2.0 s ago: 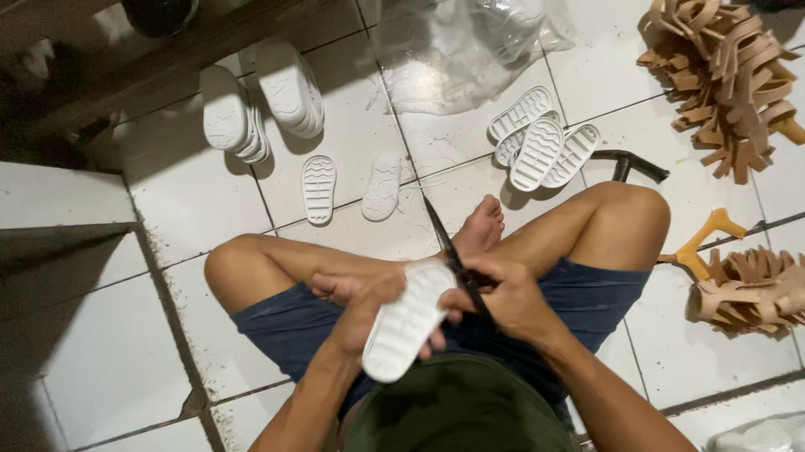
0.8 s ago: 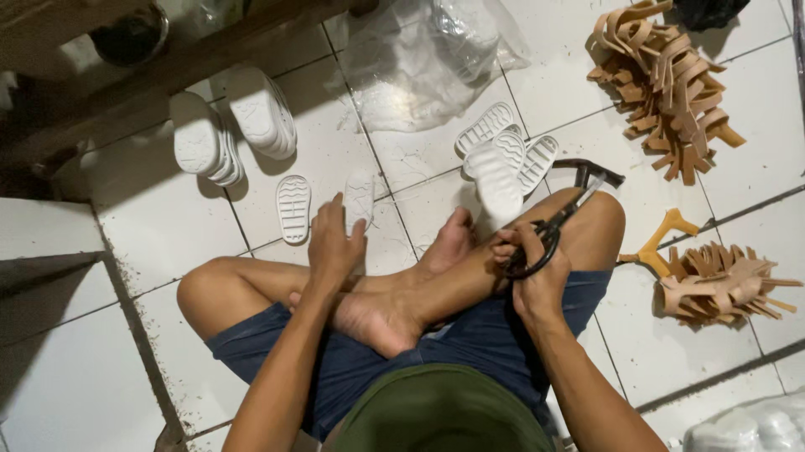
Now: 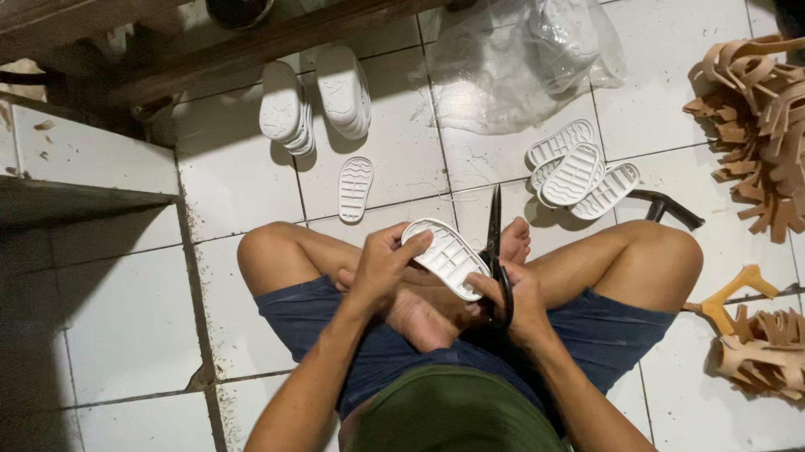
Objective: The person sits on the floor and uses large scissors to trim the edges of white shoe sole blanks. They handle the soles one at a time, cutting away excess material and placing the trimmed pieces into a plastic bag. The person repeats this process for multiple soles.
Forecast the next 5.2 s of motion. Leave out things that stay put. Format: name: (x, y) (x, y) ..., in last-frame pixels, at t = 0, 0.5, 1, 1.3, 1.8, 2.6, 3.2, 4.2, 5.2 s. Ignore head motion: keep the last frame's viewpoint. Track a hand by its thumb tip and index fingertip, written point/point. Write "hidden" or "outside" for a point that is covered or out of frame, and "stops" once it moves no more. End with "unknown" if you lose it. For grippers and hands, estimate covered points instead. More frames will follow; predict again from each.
large black scissors: (494, 261) (481, 267) (501, 281) (509, 285) (489, 281) (516, 259) (504, 293) (485, 268) (510, 275)
white shoe sole: (447, 259) (430, 270) (429, 277) (384, 232) (427, 241) (453, 257) (417, 241) (434, 290) (393, 300)
left hand: (426, 232)/(432, 219) (403, 230)/(449, 252) (415, 231)/(450, 254) (388, 225)/(376, 180) (377, 228)/(392, 182) (409, 236)/(407, 198) (370, 231)/(381, 179) (398, 257)/(419, 225) (444, 233)/(491, 289)
right hand: (477, 276)/(474, 276) (491, 295)/(506, 272) (493, 301)/(504, 290) (498, 303)/(500, 296) (482, 315)/(498, 292) (494, 278)/(482, 273) (495, 337)/(518, 304) (488, 301)/(515, 284) (492, 302)/(483, 283)

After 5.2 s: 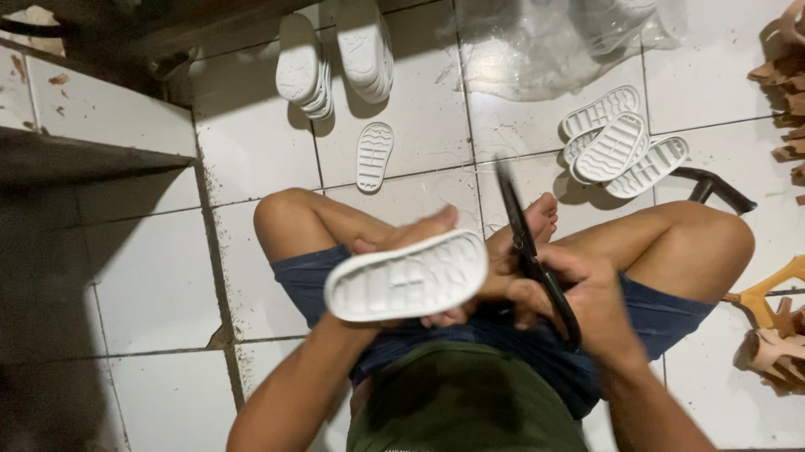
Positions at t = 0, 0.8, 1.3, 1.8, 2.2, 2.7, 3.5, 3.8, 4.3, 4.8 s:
large black scissors: (531, 257) (536, 269) (524, 270) (508, 246) (513, 247) (512, 248) (538, 256) (544, 223) (527, 274) (529, 274)
white shoe sole: (406, 276) (393, 235) (427, 238) (436, 229) (456, 236) (461, 269) (398, 299) (453, 270) (384, 273) (400, 230)
left hand: (463, 209)/(509, 271) (438, 287)/(409, 188) (441, 293)/(451, 223) (415, 268)/(409, 164) (414, 229)/(417, 174) (410, 240)/(428, 195) (428, 236)/(472, 249) (481, 328)/(501, 248) (442, 276)/(411, 193) (439, 288)/(414, 201)
right hand: (509, 284)/(501, 264) (519, 313)/(550, 277) (539, 300)/(549, 271) (515, 279)/(540, 249) (525, 276)/(541, 257) (529, 280)/(544, 254) (505, 286)/(510, 265) (515, 257)/(506, 260) (514, 322)/(551, 274) (535, 308)/(553, 286)

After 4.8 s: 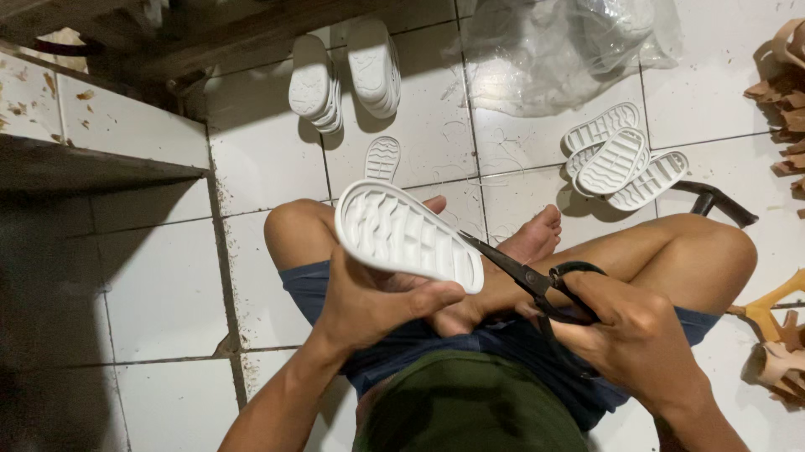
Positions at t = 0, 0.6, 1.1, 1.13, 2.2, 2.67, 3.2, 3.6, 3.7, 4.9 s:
large black scissors: (533, 282) (501, 250) (533, 253) (543, 250) (521, 272) (518, 270) (513, 257) (521, 263) (520, 261) (556, 270)
white shoe sole: (409, 237) (433, 269) (475, 235) (486, 229) (611, 161) stops
white shoe sole: (381, 166) (381, 166) (381, 166) (381, 166) (423, 215) (460, 244) (471, 270) (465, 287) (468, 290) (407, 301)
left hand: (446, 293)/(421, 209) (448, 319)/(472, 256) (443, 215)/(449, 187) (433, 206)/(434, 180) (362, 180)/(381, 139) (417, 215)/(427, 172) (429, 229)/(441, 191) (422, 237)/(444, 207) (422, 240)/(447, 210) (450, 225)/(479, 277)
right hand: (540, 316)/(557, 295) (511, 278)/(532, 253) (509, 268)/(505, 271) (522, 260)/(516, 263) (508, 309)/(518, 266) (515, 299)/(531, 278) (518, 291)/(537, 260) (520, 292)/(549, 272) (519, 292)/(550, 273) (525, 295)/(531, 269)

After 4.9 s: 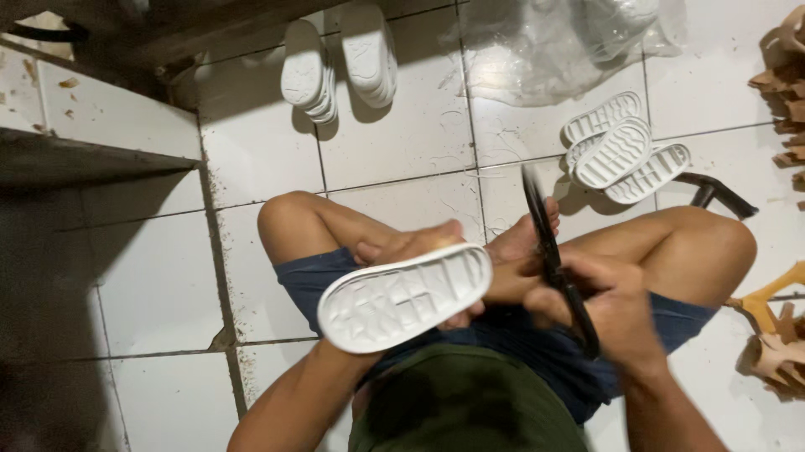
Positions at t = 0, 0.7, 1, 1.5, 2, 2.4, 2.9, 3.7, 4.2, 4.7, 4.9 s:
large black scissors: (553, 266) (539, 284) (536, 281) (515, 279) (548, 245) (563, 245) (531, 267) (538, 263) (543, 273) (563, 221) (539, 254)
white shoe sole: (404, 298) (378, 250) (399, 255) (434, 252) (459, 293) (479, 263) (474, 272) (449, 317) (425, 331) (452, 271) (421, 250)
left hand: (447, 221)/(476, 273) (444, 276)/(421, 212) (450, 302)/(429, 222) (441, 325)/(457, 264) (462, 369)/(503, 251) (438, 269)/(450, 177) (436, 267)/(443, 191) (428, 256)/(477, 256) (436, 243)/(470, 293) (491, 320)/(506, 272) (465, 299)/(457, 202)
right hand: (523, 291)/(529, 266) (519, 326)/(554, 283) (521, 321)/(565, 301) (507, 314)/(539, 291) (519, 294)/(506, 265) (525, 287)/(519, 283) (536, 295)/(559, 270) (551, 288)/(582, 275) (546, 309)/(581, 280) (527, 272)/(506, 270) (527, 287)/(517, 288)

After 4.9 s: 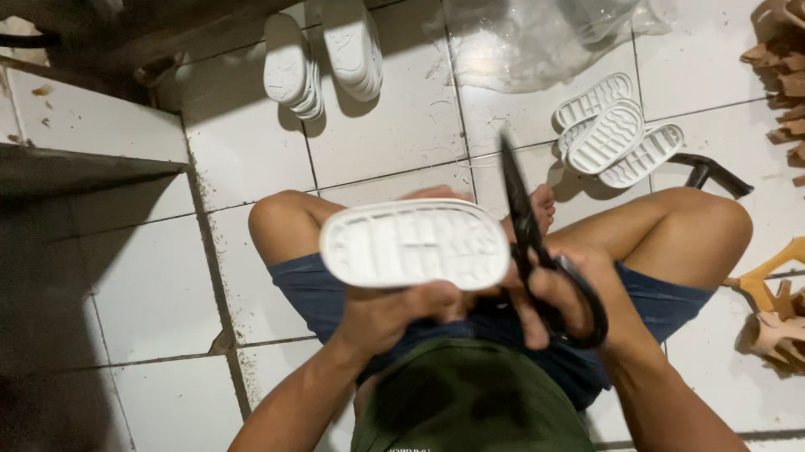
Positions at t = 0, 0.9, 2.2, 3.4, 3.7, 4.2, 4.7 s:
large black scissors: (533, 245) (517, 266) (487, 216) (434, 187) stops
white shoe sole: (414, 246) (433, 264) (616, 135) (601, 148) (593, 158) (563, 173) (589, 103)
pile of white shoe soles: (615, 132) (615, 132) (615, 132) (627, 106) (622, 109) (594, 141) (607, 100)
left hand: (460, 296)/(448, 197) (457, 327)/(463, 250) (445, 154)/(451, 143) (618, 158)/(596, 120) (610, 177)/(583, 113) (575, 180)/(554, 121) (606, 102)/(559, 70)
right hand: (523, 278)/(513, 279) (529, 296)/(548, 269) (471, 229)/(497, 233) (617, 112)/(626, 115) (613, 122)/(628, 100) (569, 176)/(584, 128) (603, 85)/(604, 64)

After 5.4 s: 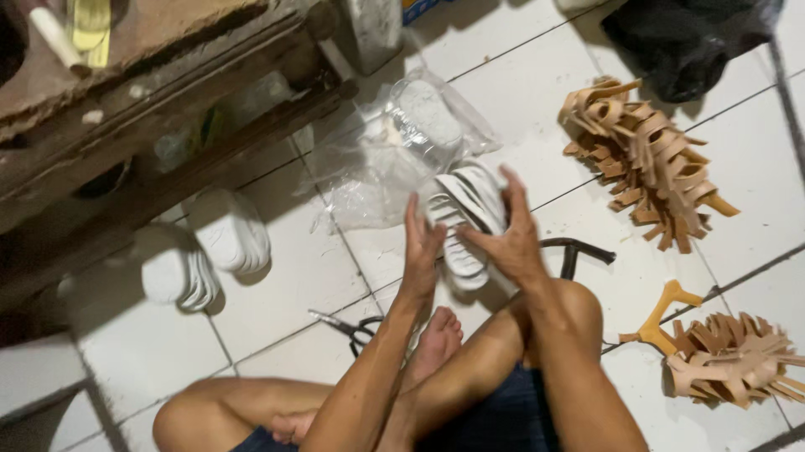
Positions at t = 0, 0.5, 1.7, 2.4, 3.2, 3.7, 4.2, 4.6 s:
pile of white shoe soles: (465, 221) (459, 224) (462, 191) (456, 202) (458, 219) (463, 215) (457, 210) (443, 275)
left hand: (438, 224)/(414, 196) (441, 244)/(403, 213) (479, 196)/(447, 161) (473, 228)/(425, 176) (465, 241)/(421, 188) (490, 249)/(465, 189) (460, 263)/(419, 212) (452, 299)/(414, 243)
right hand: (451, 229)/(499, 162) (460, 258)/(464, 170) (437, 233)/(476, 139) (452, 228)/(472, 154) (471, 251)/(451, 179) (448, 243)/(462, 178) (471, 240)/(453, 166) (449, 281)/(437, 226)

